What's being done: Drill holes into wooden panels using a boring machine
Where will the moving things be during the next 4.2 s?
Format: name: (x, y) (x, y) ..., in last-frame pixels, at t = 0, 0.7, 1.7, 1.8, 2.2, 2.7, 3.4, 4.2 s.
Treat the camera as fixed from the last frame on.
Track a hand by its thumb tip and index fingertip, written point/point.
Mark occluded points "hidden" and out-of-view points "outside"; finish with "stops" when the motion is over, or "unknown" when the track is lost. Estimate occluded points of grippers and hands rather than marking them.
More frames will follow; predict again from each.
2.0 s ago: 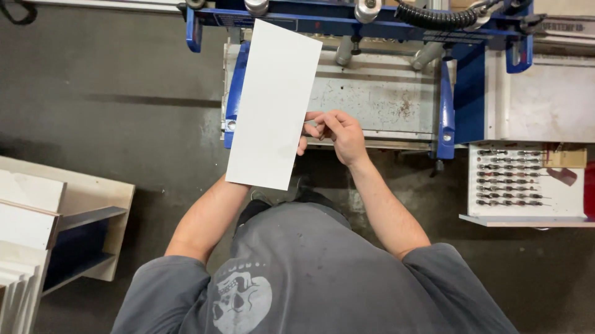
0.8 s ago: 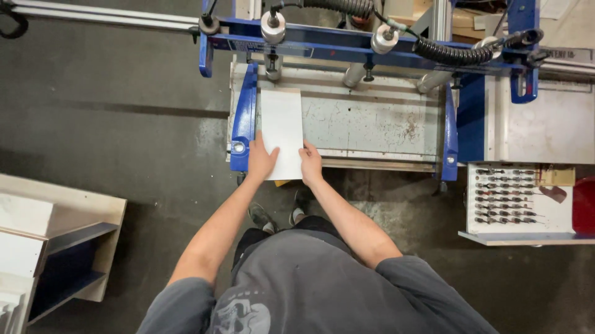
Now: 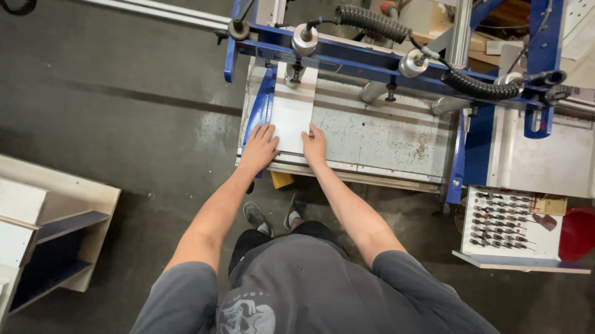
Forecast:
left hand: (278, 152)/(277, 138) (288, 146)/(263, 110) (290, 147)/(265, 112) (290, 147)/(265, 112) (290, 148)/(265, 112) (290, 148)/(266, 112) (290, 148)/(266, 112) (298, 136)/(283, 114)
right hand: (303, 133)/(311, 125) (292, 131)/(307, 118) (291, 136)/(307, 119) (291, 136)/(307, 119) (291, 137)/(308, 120) (291, 137)/(307, 120) (291, 137)/(308, 120) (311, 151)/(318, 119)

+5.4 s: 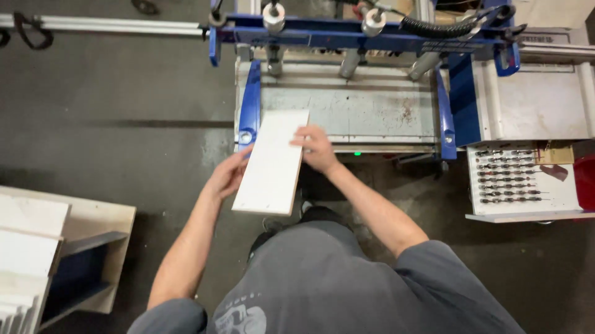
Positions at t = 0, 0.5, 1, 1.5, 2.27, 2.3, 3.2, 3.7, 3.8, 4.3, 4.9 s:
white rectangular wooden panel: (273, 161) (291, 133) (290, 116) (287, 94) (280, 87) stops
left hand: (241, 156)/(254, 145) (278, 142)/(266, 129) (281, 124)/(272, 121) (281, 110)/(274, 101) (283, 124)/(264, 95) stops
right hand: (292, 150)/(291, 144) (308, 141)/(310, 136) (301, 126)/(309, 119) (295, 117)/(302, 102) (290, 102)/(293, 86) (290, 102)/(293, 86) (288, 104)/(295, 87) (288, 105)/(295, 87) (296, 96)/(300, 87) (295, 100)/(301, 88) (290, 109)/(302, 92)

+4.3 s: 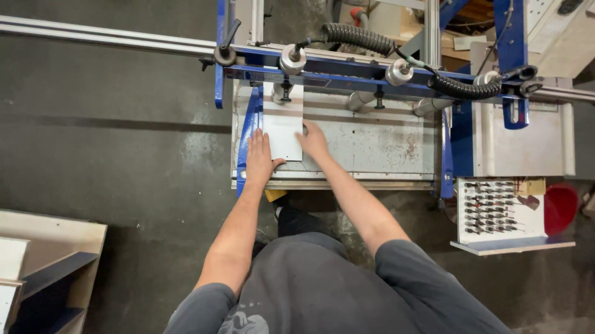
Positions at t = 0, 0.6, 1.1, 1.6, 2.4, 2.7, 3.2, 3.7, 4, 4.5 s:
white rectangular wooden panel: (283, 121) (282, 120) (284, 120) (286, 120) (300, 164) (237, 201) (126, 298) outside outside outside
left hand: (285, 162)/(266, 132) (285, 162)/(265, 132) (286, 162)/(266, 131) (286, 163)/(266, 134) (301, 183)/(283, 179) (267, 216)/(247, 219) (83, 311)/outside outside outside outside
right hand: (296, 135)/(302, 122) (289, 144)/(303, 125) (291, 143)/(304, 125) (295, 164)/(301, 131) (315, 178)/(323, 170) (272, 209)/(273, 196) (153, 296)/(152, 283) outside outside outside

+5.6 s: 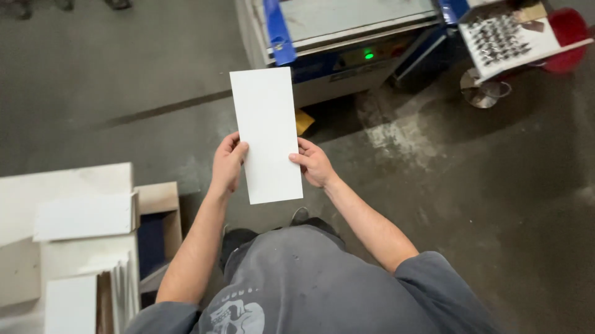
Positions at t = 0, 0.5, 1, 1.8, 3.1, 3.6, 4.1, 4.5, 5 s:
white rectangular wooden panel: (267, 135) (308, 73) outside (336, 14) (301, 13) outside stops
left hand: (246, 144)/(245, 131) (314, 56)/(323, 63) outside outside/(322, 9) (306, 54)/(306, 63) (310, 34)/(291, 7) (305, 27)/(276, 5) stops
right hand: (288, 156)/(287, 137) (339, 90)/(322, 85) (389, 14)/(376, 21) outside (315, 15)/(320, 5) (303, 7)/outside (299, 10)/(302, 0) (299, 11)/(302, 1) (312, 15)/(315, 9)

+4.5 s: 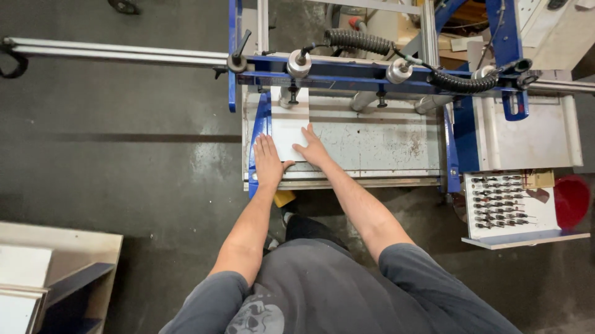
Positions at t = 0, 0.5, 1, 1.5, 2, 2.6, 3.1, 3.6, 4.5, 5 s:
white rectangular wooden panel: (290, 123) (291, 124) (291, 124) (290, 124) (290, 124) (291, 125) (299, 128) (312, 145) (343, 190) (318, 166)
left hand: (295, 165)/(269, 136) (295, 165)/(269, 136) (295, 165)/(269, 137) (294, 165)/(269, 137) (295, 165)/(268, 136) (296, 166)/(269, 137) (298, 158)/(279, 137) (301, 154)/(287, 153) (332, 190)/(337, 190) (292, 199)/(300, 202)
right hand: (293, 146)/(302, 129) (309, 144)/(316, 134) (309, 154)/(312, 147) (307, 155)/(311, 146) (307, 155)/(310, 145) (308, 155)/(311, 145) (312, 167)/(321, 139) (321, 160)/(335, 146) (381, 191)/(367, 184) (335, 186)/(336, 167)

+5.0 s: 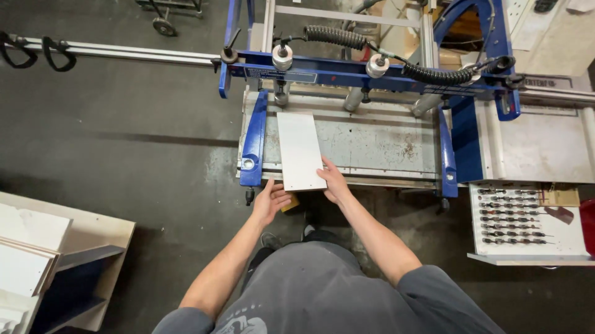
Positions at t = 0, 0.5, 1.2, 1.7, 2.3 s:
white rectangular wooden panel: (300, 151) (287, 140) (283, 120) stops
left hand: (273, 180)/(283, 186) (274, 178)/(268, 179) (282, 165)/(268, 132) (279, 155)/(257, 126) (281, 153)/(258, 127)
right hand: (315, 170)/(319, 155) (301, 160)/(305, 151) (289, 145)/(299, 134) (281, 147)/(295, 130) (284, 147)/(298, 131)

